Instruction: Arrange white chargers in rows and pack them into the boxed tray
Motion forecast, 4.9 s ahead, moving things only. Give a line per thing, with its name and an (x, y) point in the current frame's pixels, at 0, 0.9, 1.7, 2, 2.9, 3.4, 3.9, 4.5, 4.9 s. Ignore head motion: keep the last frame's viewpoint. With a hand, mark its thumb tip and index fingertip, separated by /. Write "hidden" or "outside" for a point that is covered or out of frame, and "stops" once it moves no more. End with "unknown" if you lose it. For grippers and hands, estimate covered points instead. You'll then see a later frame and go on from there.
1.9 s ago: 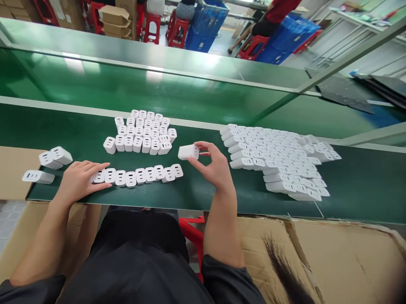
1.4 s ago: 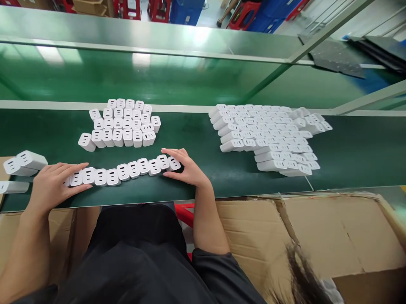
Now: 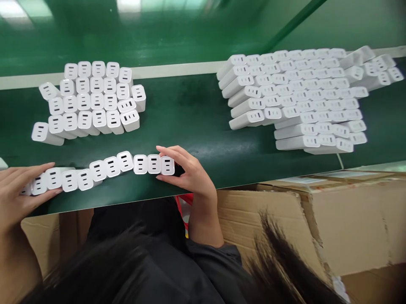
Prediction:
white charger: (167, 165) (165, 166) (169, 146) stops
bunch of three white chargers: (39, 183) (39, 183) (39, 183) (39, 183) (39, 183) (39, 183) (48, 185) (80, 183) (64, 190)
bunch of three white chargers: (84, 179) (84, 179) (84, 179) (84, 179) (84, 179) (84, 179) (84, 179) (114, 173) (112, 175)
bunch of four white chargers: (133, 163) (133, 163) (132, 163) (126, 162) (127, 147) (136, 146) (153, 142) stops
left hand: (56, 182)/(48, 163) (64, 181)/(54, 164) (66, 183)/(57, 166) (69, 184)/(57, 166) (70, 184)/(60, 166) (68, 185)/(59, 167) (71, 186)/(63, 166) (101, 186)/(95, 165) (90, 198)/(71, 162)
right hand: (158, 175)/(156, 148) (157, 175)/(155, 150) (126, 170)/(119, 148) (116, 170)/(107, 157) (100, 178)/(92, 163) (135, 148)/(131, 136) (97, 182)/(86, 164) (115, 179)/(107, 165) (110, 186)/(99, 168)

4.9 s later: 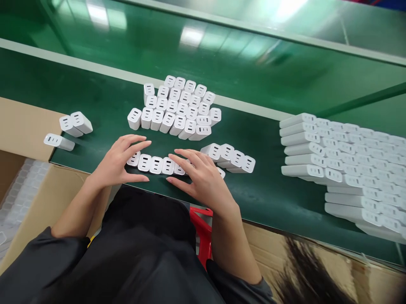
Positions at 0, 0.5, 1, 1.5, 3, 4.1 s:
bunch of three white chargers: (145, 162) (144, 162) (145, 163) (144, 163) (156, 162) (164, 165)
bunch of three white chargers: (178, 167) (176, 167) (176, 168) (170, 168) (190, 168) (199, 173)
white charger: (220, 173) (220, 173) (220, 173) (220, 173) (218, 179) (216, 181)
left hand: (149, 178)/(153, 143) (144, 172)/(147, 147) (145, 173)/(147, 152) (144, 173)/(145, 155) (162, 175)/(170, 155) (173, 177)/(179, 154)
right hand: (170, 175)/(168, 157) (169, 172)/(166, 158) (168, 172)/(167, 157) (152, 172)/(152, 156) (202, 180)/(201, 171) (199, 181)/(199, 166)

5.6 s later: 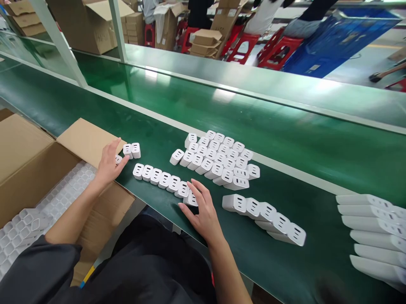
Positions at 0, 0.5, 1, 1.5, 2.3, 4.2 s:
bunch of three white chargers: (128, 152) (133, 151) (134, 148) (130, 188) (85, 191) hidden
left hand: (127, 156)/(122, 138) (135, 159)/(136, 135) (138, 149)/(134, 137) (122, 166)/(139, 162) (97, 197)/(96, 183) (62, 176)/(52, 186)
right hand: (182, 201)/(187, 182) (182, 201)/(185, 183) (183, 201)/(187, 183) (138, 199)/(134, 181) (97, 193)/(87, 185) (106, 189)/(102, 183)

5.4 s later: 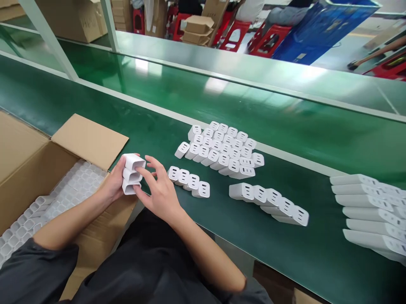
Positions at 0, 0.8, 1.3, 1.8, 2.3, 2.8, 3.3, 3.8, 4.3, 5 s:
bunch of three white chargers: (132, 174) (105, 176) (52, 208) (47, 209) (41, 210) (47, 207) (43, 210) hidden hidden hidden
bunch of three white chargers: (183, 177) (183, 177) (183, 177) (183, 177) (183, 177) (183, 177) (183, 177) (183, 177) (182, 175) (129, 179)
left hand: (124, 153)/(138, 156) (104, 184)/(98, 172) (58, 208)/(49, 211) unknown
right hand: (140, 185)/(138, 171) (107, 182)/(101, 169) (124, 184)/(122, 171) (123, 186)/(123, 175) (124, 186)/(123, 176) (124, 186)/(124, 176) (124, 186)/(123, 176) (140, 207)/(135, 201) (159, 213)/(153, 209) (137, 184)/(132, 174)

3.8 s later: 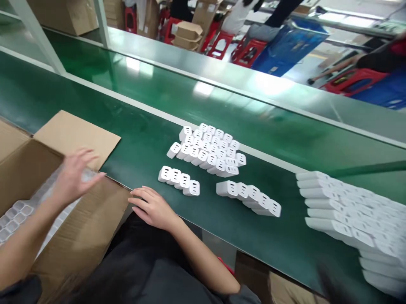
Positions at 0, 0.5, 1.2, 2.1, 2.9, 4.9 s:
bunch of three white chargers: (175, 177) (175, 175) (123, 180) (24, 228) (30, 221) hidden
white charger: (193, 187) (193, 187) (193, 187) hidden hidden (138, 173)
left hand: (102, 174)/(100, 155) (179, 185)/(179, 170) (121, 181)/(117, 160) (27, 230)/(18, 230) (41, 219)/(28, 230) (135, 184)/(131, 163)
right hand: (133, 208)/(128, 202) (153, 212)/(146, 209) (131, 185)/(125, 174) (114, 185)/(112, 171) (116, 185)/(112, 175) (115, 181)/(111, 174)

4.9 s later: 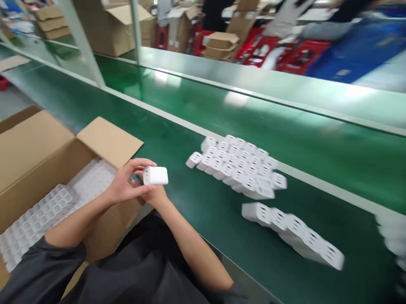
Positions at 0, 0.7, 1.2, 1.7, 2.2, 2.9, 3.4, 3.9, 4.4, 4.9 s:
white charger: (155, 176) (61, 210) hidden hidden hidden hidden hidden hidden hidden hidden
bunch of four white chargers: (285, 224) (285, 224) (285, 224) (285, 224) (285, 224) (259, 205) (259, 206) (293, 207) (392, 214) (371, 211)
left hand: (152, 185)/(150, 165) (62, 218)/(63, 206) (53, 240)/(48, 234) (54, 231)/(54, 222) unknown
right hand: (134, 181)/(131, 173) (134, 192)/(125, 180) (134, 194)/(123, 183) (128, 192)/(121, 185) (188, 210)/(183, 199) (260, 217)/(269, 195) (260, 216)/(266, 198) (294, 211)/(308, 198) (386, 208)/outside (340, 200)/(351, 190)

